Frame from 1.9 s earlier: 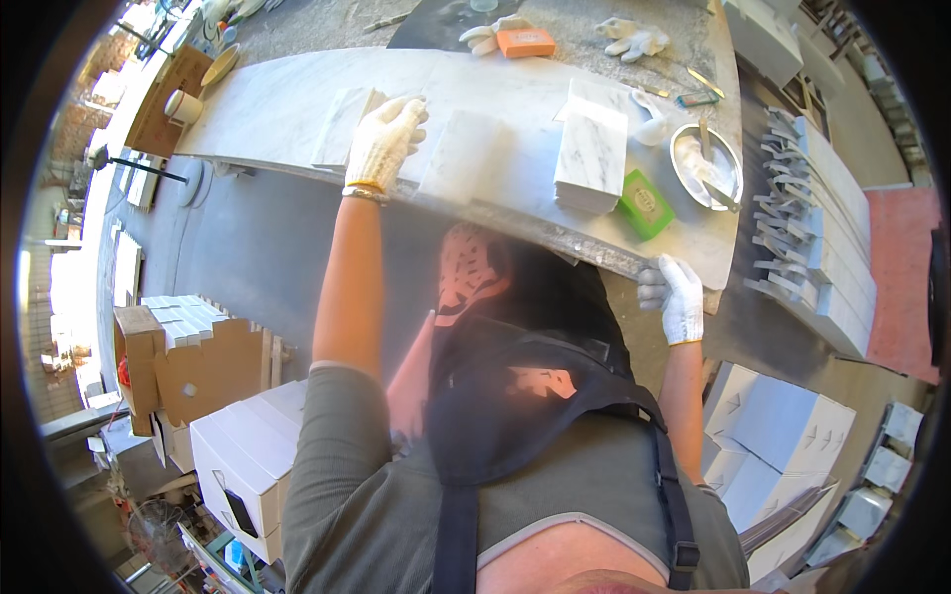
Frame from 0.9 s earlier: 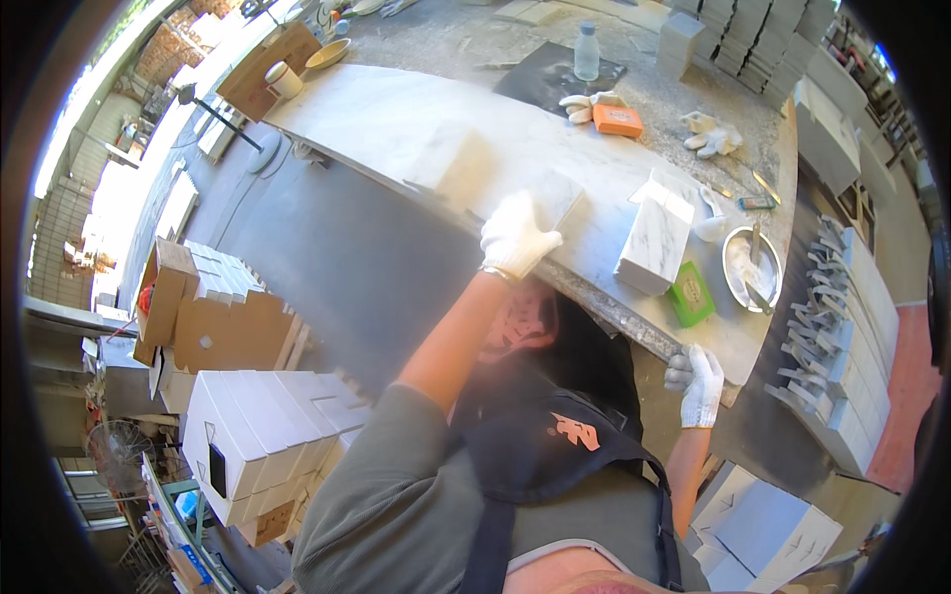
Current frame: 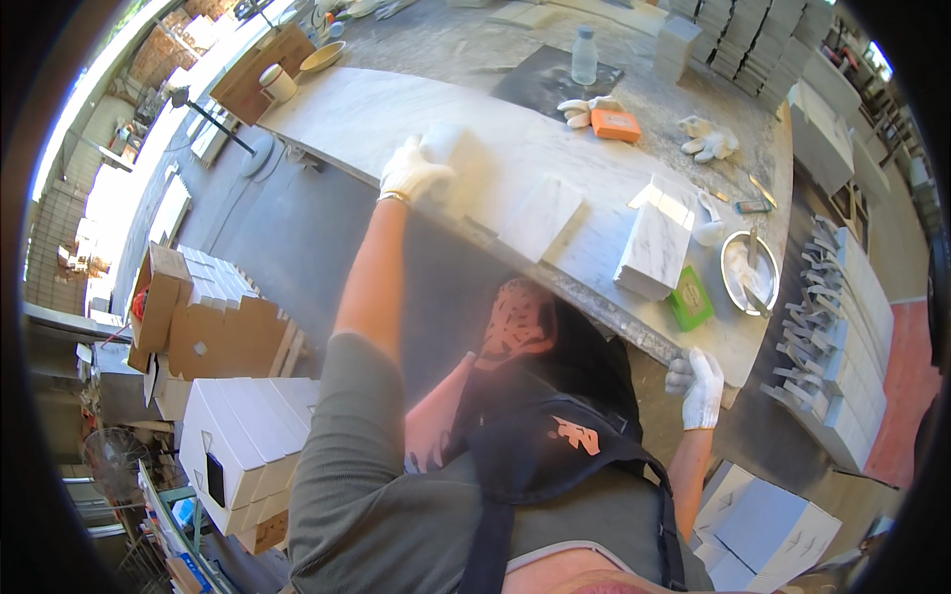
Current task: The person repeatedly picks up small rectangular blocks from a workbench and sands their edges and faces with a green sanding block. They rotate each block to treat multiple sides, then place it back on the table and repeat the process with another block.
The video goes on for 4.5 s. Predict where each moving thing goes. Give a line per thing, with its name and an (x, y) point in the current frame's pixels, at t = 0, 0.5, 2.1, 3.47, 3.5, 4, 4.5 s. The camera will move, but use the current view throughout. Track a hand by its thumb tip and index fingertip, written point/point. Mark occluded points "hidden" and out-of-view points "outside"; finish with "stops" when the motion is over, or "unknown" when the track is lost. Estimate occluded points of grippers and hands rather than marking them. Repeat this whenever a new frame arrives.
pale marble tile: (440, 150) (345, 123) (442, 156) stops
grey-veined marble tile: (655, 238) (655, 238) (655, 238) (664, 362) (667, 366) (670, 361) (669, 337)
left hand: (450, 173)/(414, 139) (347, 132)/(339, 130) (620, 257)/(631, 231) (635, 371)/(643, 333) (635, 377)/(644, 339) (637, 358)/(649, 334) (642, 331)/(656, 313)
right hand: (698, 348)/(688, 353) (705, 347)/(695, 353) (694, 342)/(692, 323) (696, 334)/(687, 327) (713, 323)/(701, 322) (723, 347)/(694, 343) (663, 369)/(663, 353)

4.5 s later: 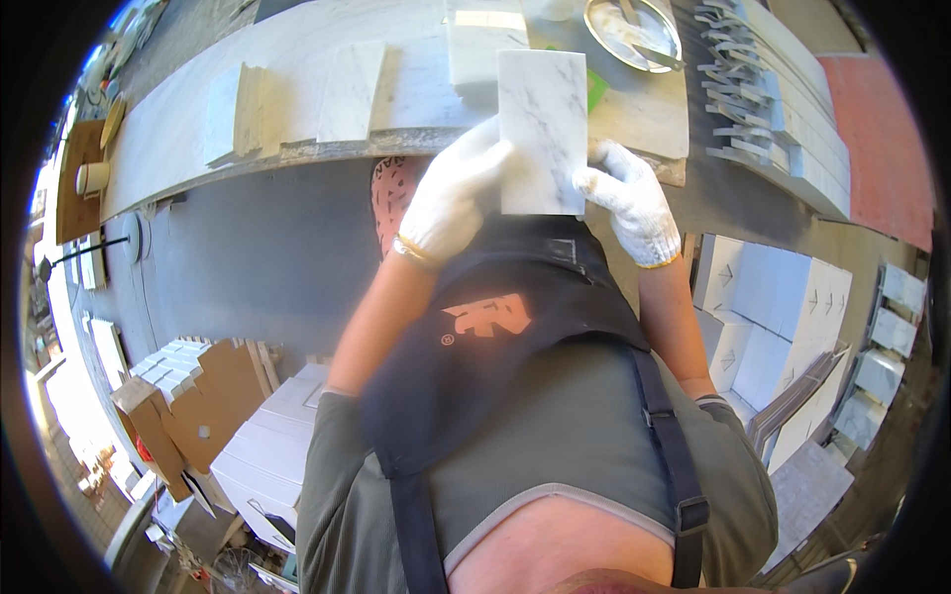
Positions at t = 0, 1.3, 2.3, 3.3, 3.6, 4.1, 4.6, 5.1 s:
grey-veined marble tile: (542, 132) (327, 73) (327, 73) (327, 73) (327, 73) (327, 73) hidden hidden
white marble tile: (483, 33) (483, 33) (492, 84) (519, 138) (531, 165) (486, 163) (341, 89) (340, 86)
left hand: (511, 143)/(529, 113) (394, 74)/(402, 62) (447, 119)/(467, 112) (477, 141)/(494, 119) (498, 166)/(513, 143) (446, 160)/(459, 147) (316, 82)/(321, 74) (431, 72)/(428, 58)
right hand: (573, 174)/(565, 155) (596, 138)/(585, 137) (552, 112)/(527, 119) (553, 193)/(551, 175) (555, 207)/(557, 193) (633, 108)/(615, 110) (620, 123)/(606, 125) (617, 123)/(605, 121)

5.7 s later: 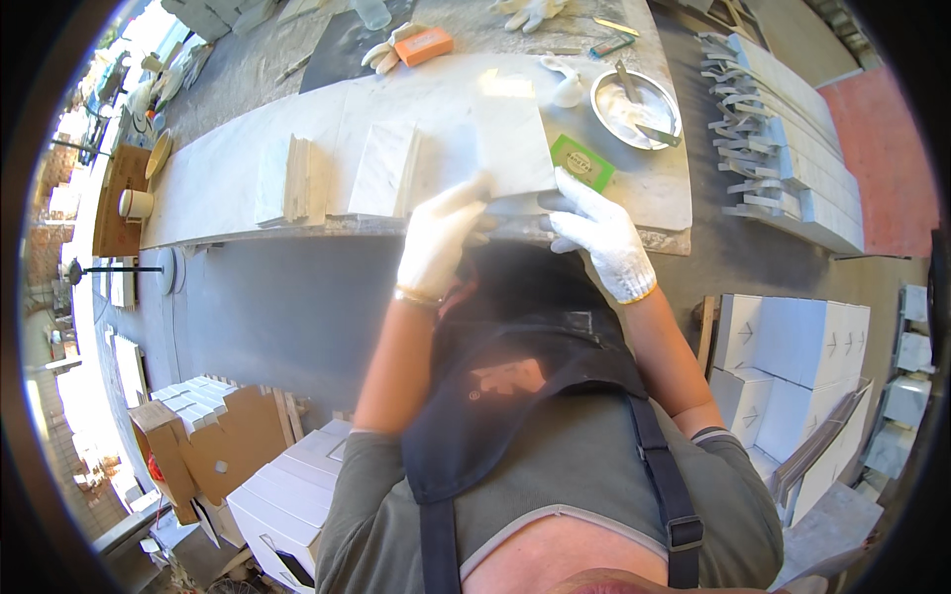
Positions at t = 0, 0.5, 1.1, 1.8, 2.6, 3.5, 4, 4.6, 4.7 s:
white marble tile: (514, 143) (521, 193) (544, 259) (506, 247) (561, 286) (550, 286) (547, 235) (533, 153) (534, 153)
left hand: (480, 204)/(479, 179) (475, 209)/(498, 199) (516, 268)/(526, 245) (479, 251)/(487, 240) (545, 288)/(549, 277) (526, 270)/(539, 264) (468, 202)/(483, 180) (518, 168)/(494, 118) (519, 166)/(495, 117)
right hand: (559, 215)/(557, 176) (552, 225)/(541, 226) (581, 232)/(575, 222) (622, 203)/(611, 205) (614, 194)/(621, 167) (623, 213)/(591, 213) (604, 224)/(585, 211) (560, 207)/(557, 193) (588, 202)/(592, 185)

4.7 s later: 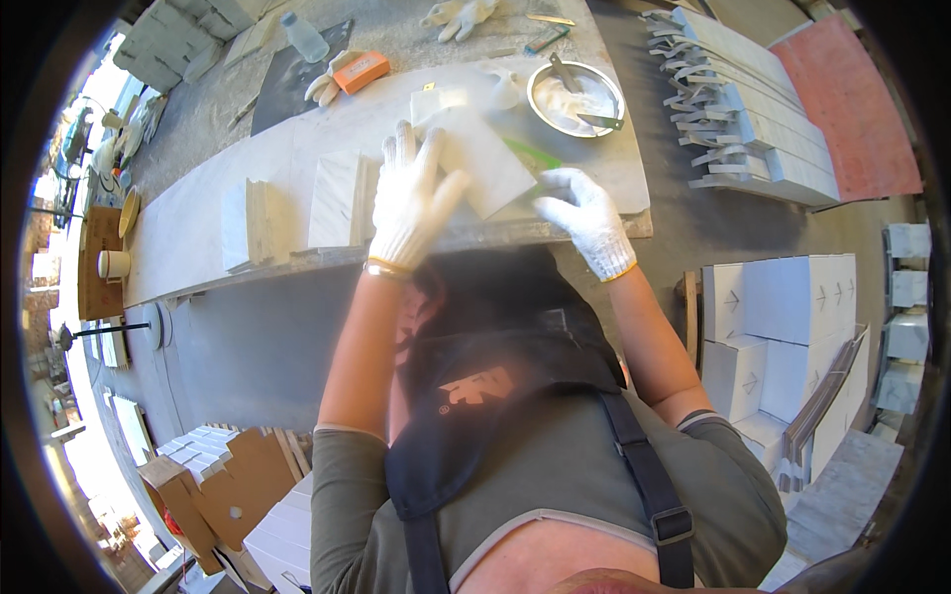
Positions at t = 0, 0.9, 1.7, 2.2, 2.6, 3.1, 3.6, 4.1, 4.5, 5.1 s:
white marble tile: (478, 160) (485, 166) (483, 166) (483, 157) (489, 161) (483, 161) (476, 158) (487, 173) (492, 210) (332, 196)
green sanding block: (533, 156) (532, 153) (531, 158) (550, 161) (548, 162) (534, 163) (557, 157) stops
left hand: (463, 177)/(434, 133) (480, 166)/(453, 122) (482, 165)/(455, 121) (486, 165)/(462, 126) (486, 166)/(461, 127) (481, 167)/(456, 123) (443, 214)/(456, 221) (493, 224)/(501, 221) (486, 273)/(496, 256) (307, 218)/(318, 231)
right hand: (538, 201)/(541, 182) (534, 156)/(532, 128) (533, 160)/(533, 132) (545, 165)/(541, 133) (548, 169)/(546, 140) (534, 166)/(534, 139) (565, 158)/(560, 136) stops

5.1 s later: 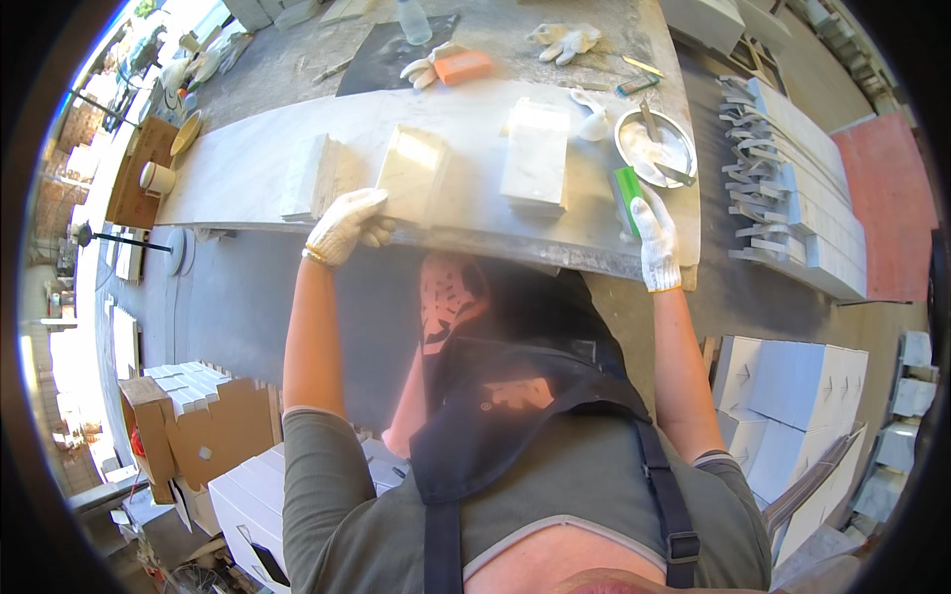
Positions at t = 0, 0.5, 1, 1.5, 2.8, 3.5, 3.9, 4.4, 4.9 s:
white marble tile: (535, 151) (535, 151) (535, 151) (535, 151) (566, 167) (576, 157) stops
green sanding block: (630, 199) (629, 199) (629, 200) (608, 185) (617, 196) stops
metal putty blade: (673, 174) (673, 174) (673, 174) (673, 174) hidden (670, 172) (672, 164) (666, 165) (654, 163)
left hand: (381, 188)/(386, 205) (404, 179)/(394, 174) (534, 245)/(548, 200) (506, 218)/(497, 190) (569, 200)/(564, 141) stops
right hand: (637, 199)/(635, 181) (638, 199)/(635, 181) (634, 202)/(631, 185) (600, 207)/(625, 177) (631, 161)/(623, 148) (683, 179)/(689, 166) (684, 173)/(685, 169) (676, 166)/(672, 162) (673, 169)/(665, 167)

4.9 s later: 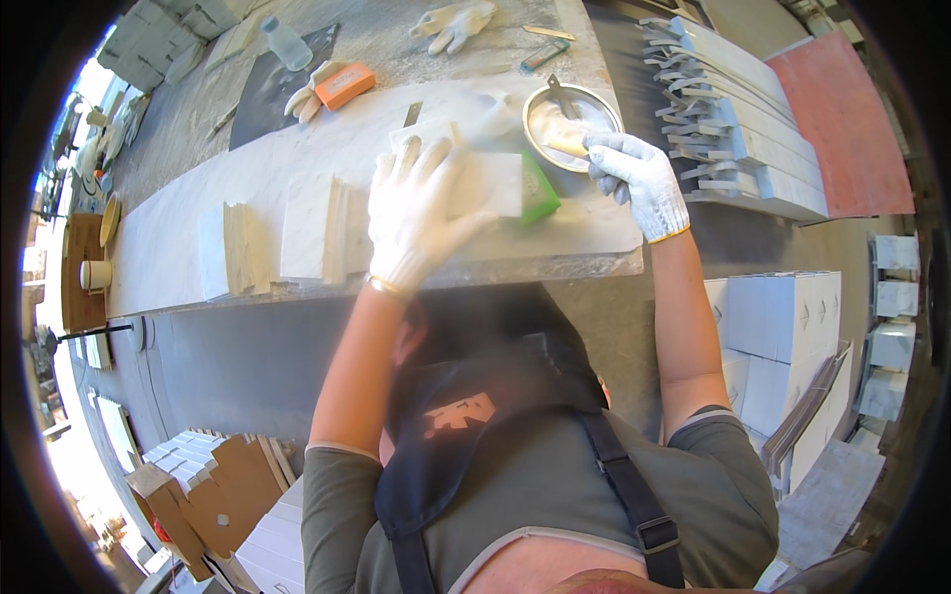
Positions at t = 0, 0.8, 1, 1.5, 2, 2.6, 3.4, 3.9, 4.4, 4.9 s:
metal putty blade: (572, 150) (539, 170) (544, 176) (539, 189) (536, 188) (536, 182) (532, 185) (587, 165) hidden hidden
small white glue bottle: (499, 117) (499, 117) (499, 117) (499, 117) (499, 117) (499, 117) (499, 117) (499, 117) (499, 117) (531, 107)
right hand: (595, 152)/(586, 149) (560, 182)/(555, 162) (553, 193)/(551, 164) (552, 211)/(549, 185) (552, 211)/(551, 184) (549, 205)/(546, 179) (550, 210)/(546, 185) (589, 180)/(589, 161) (549, 121)/(551, 96) (520, 129)/(520, 107)

